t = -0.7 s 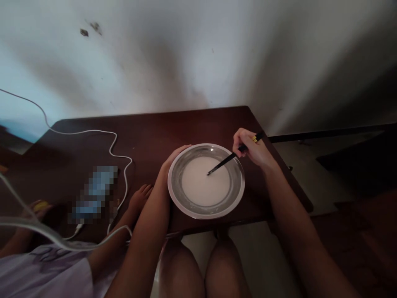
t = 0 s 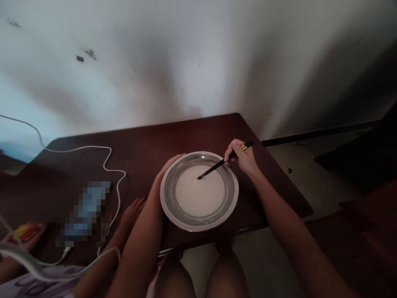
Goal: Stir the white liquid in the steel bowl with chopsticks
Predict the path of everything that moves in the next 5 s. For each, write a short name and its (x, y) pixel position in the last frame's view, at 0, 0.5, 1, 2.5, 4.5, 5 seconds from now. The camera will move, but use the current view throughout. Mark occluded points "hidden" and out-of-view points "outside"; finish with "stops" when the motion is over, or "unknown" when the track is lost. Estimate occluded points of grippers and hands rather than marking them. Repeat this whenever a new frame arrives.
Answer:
black chopsticks with gold bands: (225, 161) (228, 163) (222, 169) (221, 166) (228, 166) (223, 163)

